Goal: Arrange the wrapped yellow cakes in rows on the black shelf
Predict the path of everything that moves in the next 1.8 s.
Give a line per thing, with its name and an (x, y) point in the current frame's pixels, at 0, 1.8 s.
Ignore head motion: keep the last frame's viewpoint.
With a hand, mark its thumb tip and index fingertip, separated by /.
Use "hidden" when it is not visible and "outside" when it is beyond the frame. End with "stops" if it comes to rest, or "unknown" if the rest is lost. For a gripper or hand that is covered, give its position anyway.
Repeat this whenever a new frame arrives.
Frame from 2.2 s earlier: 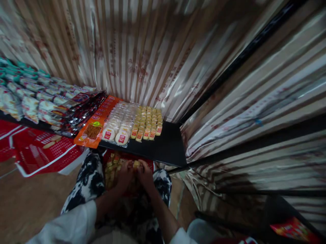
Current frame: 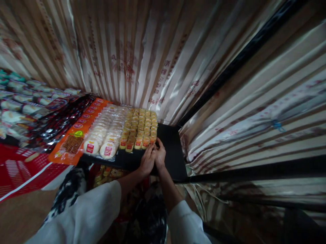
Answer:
left hand: (153, 152)/(155, 145) (123, 188)/(122, 184)

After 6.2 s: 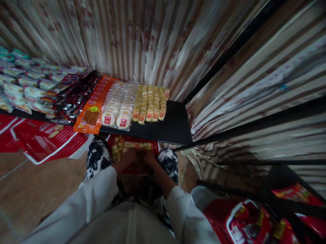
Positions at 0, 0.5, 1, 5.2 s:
right hand: (144, 153)/(141, 152) (143, 149)/(139, 146) (143, 149)/(141, 145) (169, 118)/(169, 114)

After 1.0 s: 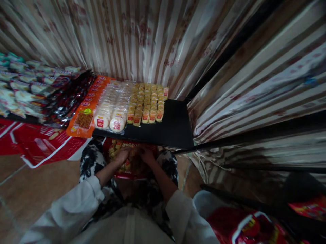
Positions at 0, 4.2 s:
right hand: (139, 153)/(137, 148) (166, 120)/(167, 116)

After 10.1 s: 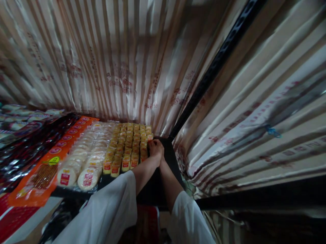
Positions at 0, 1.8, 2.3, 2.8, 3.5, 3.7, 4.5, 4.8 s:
wrapped yellow cake: hidden hidden hidden hidden (133, 216) (141, 212) (157, 154) (155, 149)

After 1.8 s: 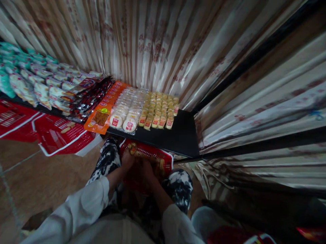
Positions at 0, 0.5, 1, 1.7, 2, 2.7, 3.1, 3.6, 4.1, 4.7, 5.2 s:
wrapped yellow cake: hidden hidden hidden (161, 153) (168, 151) (183, 121) (181, 117) (178, 113) stops
right hand: (140, 163)/(138, 158) (135, 152)/(133, 148) unknown

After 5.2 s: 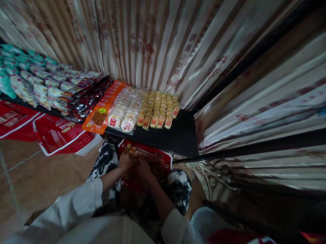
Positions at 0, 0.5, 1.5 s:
left hand: (132, 156)/(131, 154) (129, 153)/(129, 150) (150, 157)/(153, 144)
right hand: (134, 162)/(131, 159) (134, 155)/(131, 152) (162, 153)/(163, 148)

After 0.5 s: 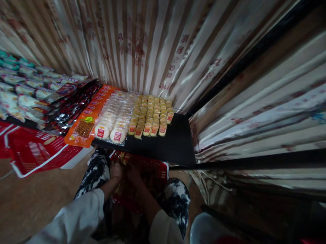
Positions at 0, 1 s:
left hand: (121, 165)/(121, 161) (142, 173)/(146, 158)
right hand: (127, 167)/(123, 164) (156, 168)/(157, 160)

